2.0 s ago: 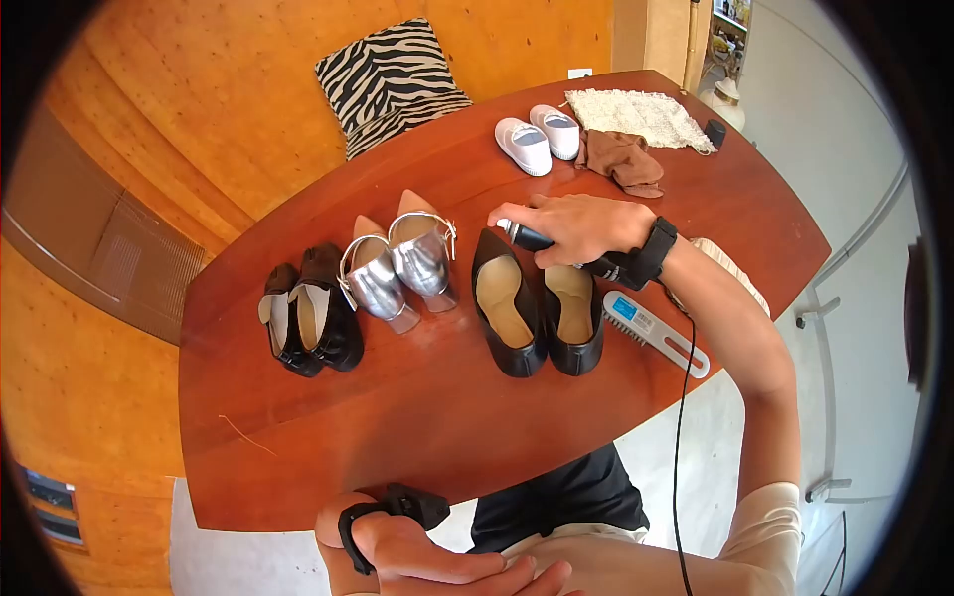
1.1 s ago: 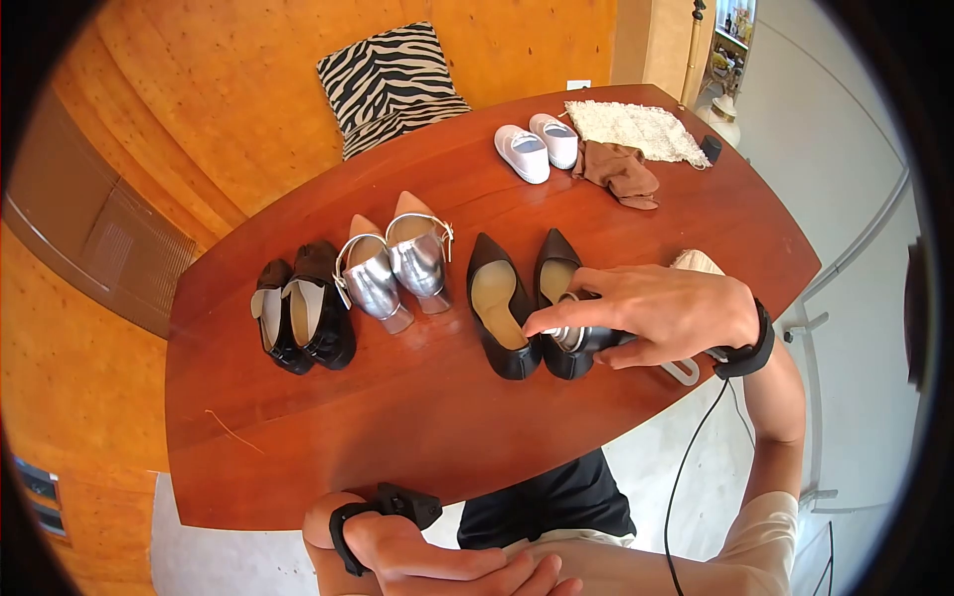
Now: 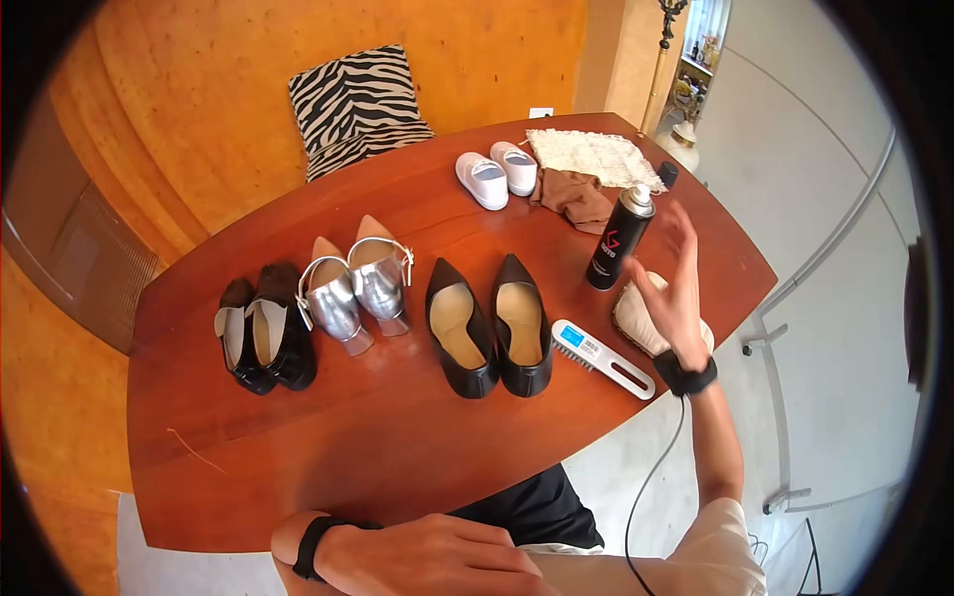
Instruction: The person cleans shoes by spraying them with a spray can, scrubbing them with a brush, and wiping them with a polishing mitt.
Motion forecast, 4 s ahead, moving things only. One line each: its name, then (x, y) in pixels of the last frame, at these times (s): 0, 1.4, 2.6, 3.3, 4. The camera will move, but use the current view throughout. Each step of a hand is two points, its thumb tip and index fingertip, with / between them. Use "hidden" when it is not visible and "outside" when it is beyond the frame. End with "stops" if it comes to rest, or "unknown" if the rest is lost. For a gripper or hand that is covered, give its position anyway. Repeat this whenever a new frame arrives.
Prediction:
white shoe brush: (601, 358) (540, 238) (471, 261) (493, 252) (484, 298)
left hand: outside (557, 540)/(556, 519) (535, 532)/(549, 531) (525, 550)/(542, 541) (521, 532)/(517, 540)
right hand: (632, 260)/(673, 206) (553, 253)/(548, 232) (484, 274)/(472, 254) (511, 260)/(507, 243) (512, 306)/(489, 289)

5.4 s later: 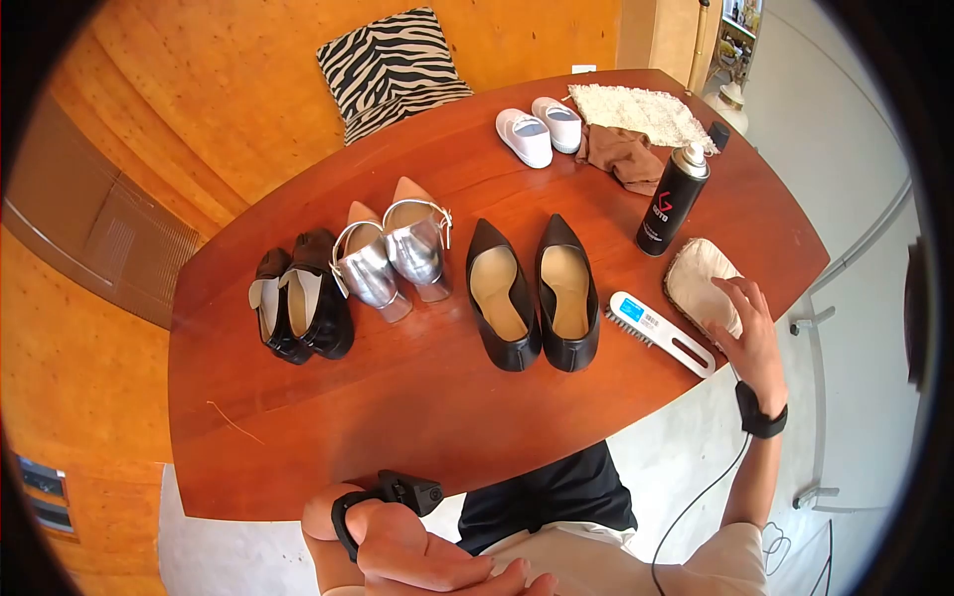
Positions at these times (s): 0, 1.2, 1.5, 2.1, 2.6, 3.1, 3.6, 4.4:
cream polishing mitt: (705, 291) (520, 219) (512, 225) (480, 273) (507, 266) (507, 292) stops
left hand: outside/(512, 582) outside/(514, 578) (521, 593)/(536, 577) outside/(542, 582) outside/(536, 582) outside/(528, 590) outside/(524, 590) outside
right hand: (715, 321)/(721, 282) (531, 227)/(518, 194) (535, 235)/(506, 212) (548, 281)/(503, 295) (558, 294)/(520, 311) (564, 328)/(536, 351) (553, 323)/(530, 338) (555, 324)/(529, 341)

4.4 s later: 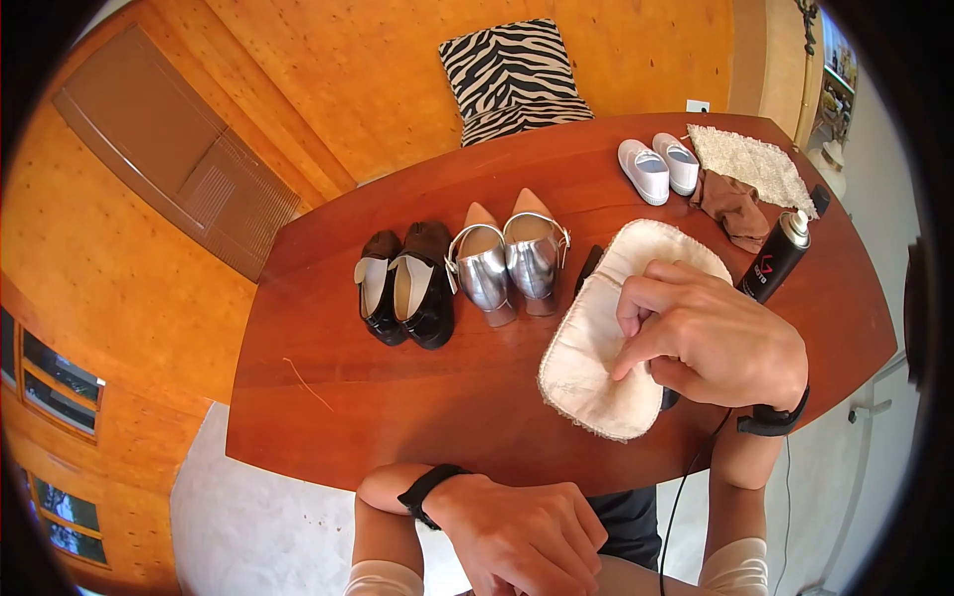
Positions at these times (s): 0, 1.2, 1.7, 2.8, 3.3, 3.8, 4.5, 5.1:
cream polishing mitt: (629, 328) hidden (630, 328) (792, 362) stops
black pointed high-heel shoe: (592, 264) (592, 264) (592, 264) (592, 264) (592, 264) (587, 338) (589, 324) (586, 301)
black pointed high-heel shoe: (669, 398) (669, 398) (669, 398) (669, 398) (669, 398) (649, 328) (642, 318) (637, 281)

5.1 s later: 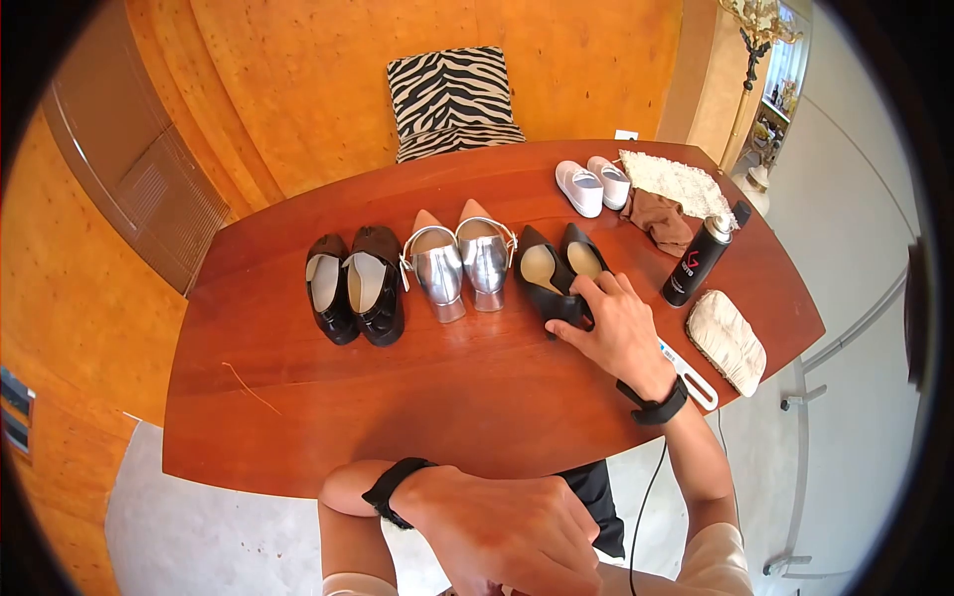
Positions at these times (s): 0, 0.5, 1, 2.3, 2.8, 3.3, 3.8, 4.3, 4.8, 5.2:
black pointed high-heel shoe: (547, 282) (539, 247) stops
black pointed high-heel shoe: (587, 267) (576, 234) stops
left hand: outside outside/(570, 576) (577, 594)/(592, 556) (586, 558)/(549, 522) outside/(593, 560) outside/(595, 566) outside/(594, 560) outside/(596, 568) outside/(594, 563) outside/(595, 559)
right hand: (560, 326)/(579, 294) (543, 284)/(561, 253) (540, 275)/(558, 247) (550, 274)/(566, 245) stops

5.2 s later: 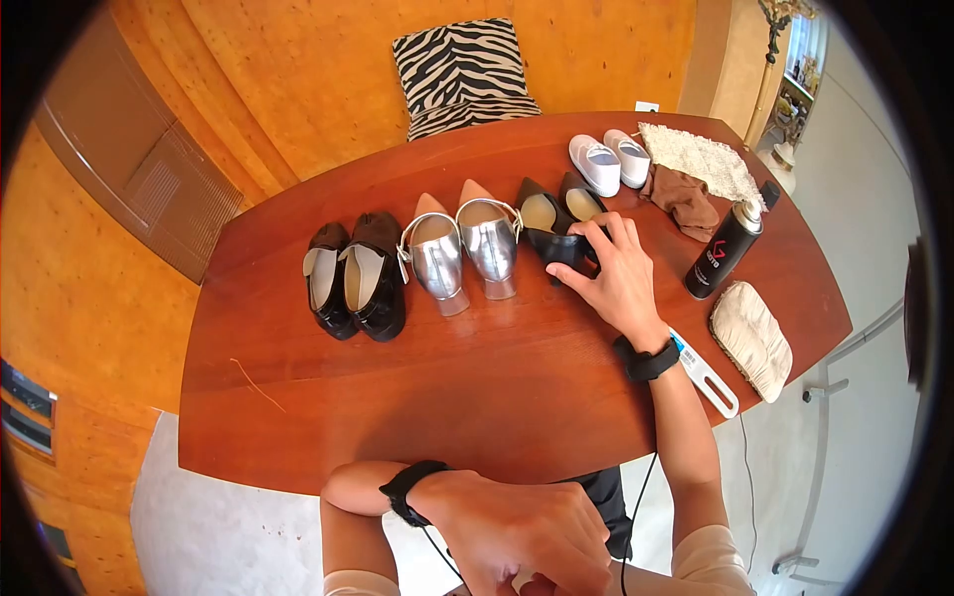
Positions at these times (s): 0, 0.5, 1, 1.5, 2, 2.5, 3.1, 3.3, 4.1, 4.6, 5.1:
white shoe brush: (701, 371) (701, 371) (684, 368) (715, 346) (723, 341) stops

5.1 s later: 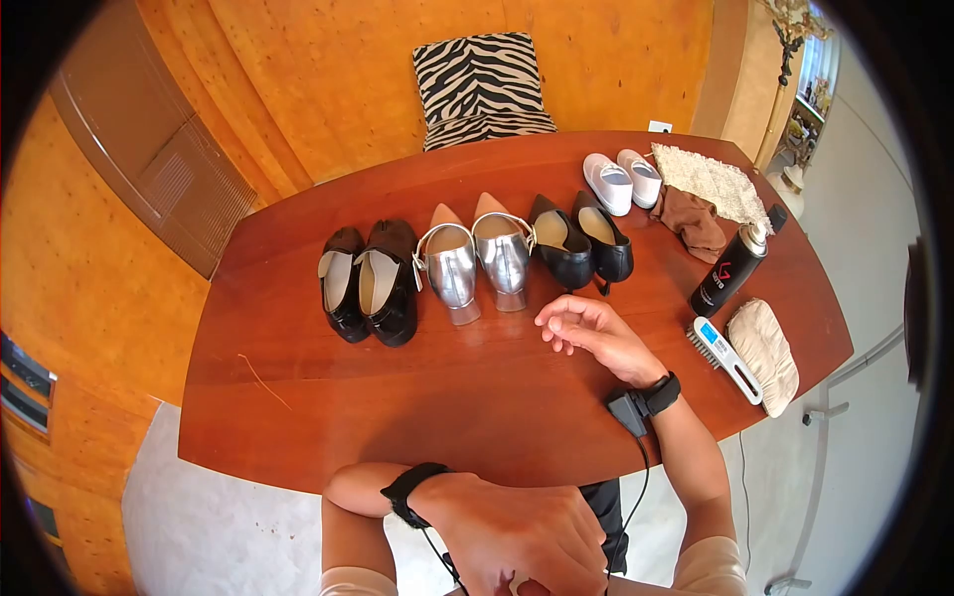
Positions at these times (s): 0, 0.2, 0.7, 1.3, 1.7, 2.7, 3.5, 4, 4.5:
left hand: outside outside/(542, 593) outside outside outside outside outside outside outside

